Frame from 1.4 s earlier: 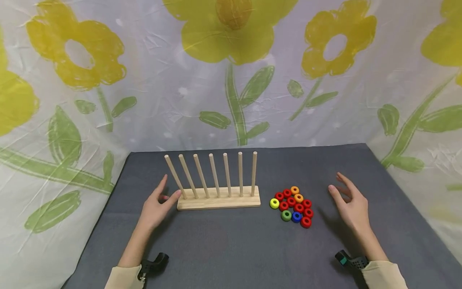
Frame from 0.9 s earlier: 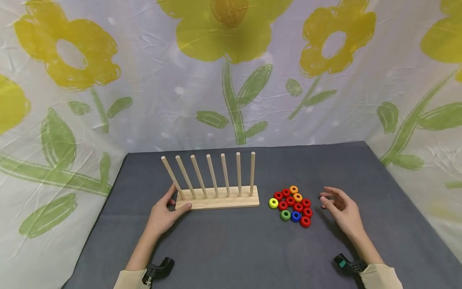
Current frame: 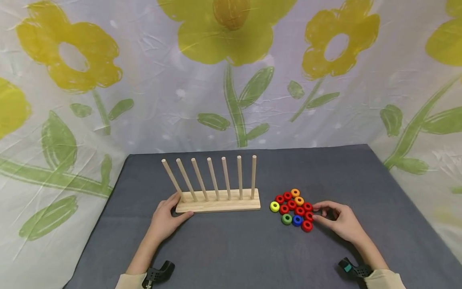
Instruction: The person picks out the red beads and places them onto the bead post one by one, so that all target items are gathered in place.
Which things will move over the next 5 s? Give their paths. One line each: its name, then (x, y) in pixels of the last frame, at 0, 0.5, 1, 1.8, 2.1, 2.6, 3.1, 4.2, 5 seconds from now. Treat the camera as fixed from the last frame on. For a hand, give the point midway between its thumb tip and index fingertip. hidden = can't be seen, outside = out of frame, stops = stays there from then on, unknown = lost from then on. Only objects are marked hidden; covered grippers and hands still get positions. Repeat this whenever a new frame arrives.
red ring bead: (309, 217) (309, 217) (309, 217) (310, 217) (310, 217) (311, 215) (316, 201) (302, 183) (293, 173)
right hand: (305, 211) (304, 215) (304, 216) (301, 215) (301, 215) (303, 214) (307, 201) (295, 185) (286, 174)

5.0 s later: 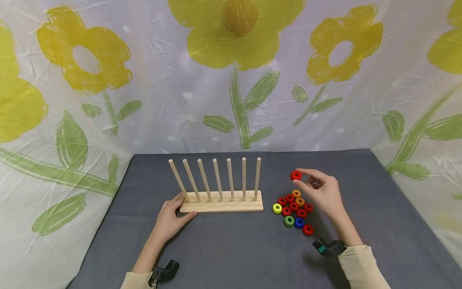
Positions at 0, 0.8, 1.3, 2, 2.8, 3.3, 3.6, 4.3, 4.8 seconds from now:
red ring bead: (295, 176) (276, 162) (266, 156) (260, 158) stops
right hand: (288, 176) (270, 162) (260, 157) (253, 160) stops

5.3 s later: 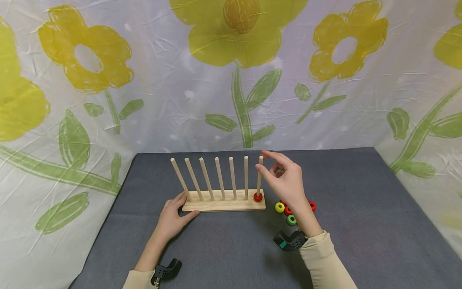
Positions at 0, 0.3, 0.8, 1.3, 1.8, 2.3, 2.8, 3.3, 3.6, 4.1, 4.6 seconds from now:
right hand: (252, 159) (251, 160) (263, 169) (287, 179) (304, 188) (313, 198) (306, 203) stops

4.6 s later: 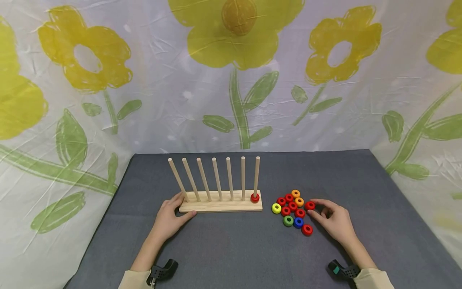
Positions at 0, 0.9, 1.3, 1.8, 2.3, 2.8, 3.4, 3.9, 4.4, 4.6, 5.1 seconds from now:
red ring bead: (310, 206) (314, 201) (315, 198) (314, 196) (307, 193) (294, 188) (294, 180) (294, 174) (295, 170) (293, 170) (289, 168)
right hand: (301, 205) (306, 202) (307, 198) (306, 197) (298, 193) (287, 188) (287, 180) (287, 174) (287, 172) (286, 171) (281, 168)

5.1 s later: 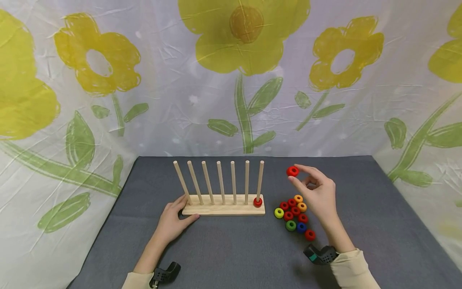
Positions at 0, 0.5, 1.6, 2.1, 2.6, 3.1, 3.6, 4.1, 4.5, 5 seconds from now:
red ring bead: (292, 172) (290, 169) (282, 162) (280, 160) (278, 158) (271, 157) (266, 159) (262, 162) stops
right hand: (285, 172) (283, 169) (274, 163) (272, 161) (270, 158) (263, 157) (259, 160) (254, 162) stops

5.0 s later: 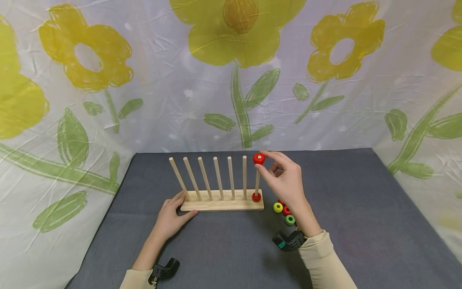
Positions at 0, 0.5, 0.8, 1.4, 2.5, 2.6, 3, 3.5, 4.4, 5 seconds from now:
red ring bead: (258, 159) (259, 159) (259, 159) (256, 193) stops
right hand: (251, 160) (251, 159) (251, 160) (251, 159) (280, 163) (287, 165) (306, 175) (317, 194) (309, 212) (304, 218)

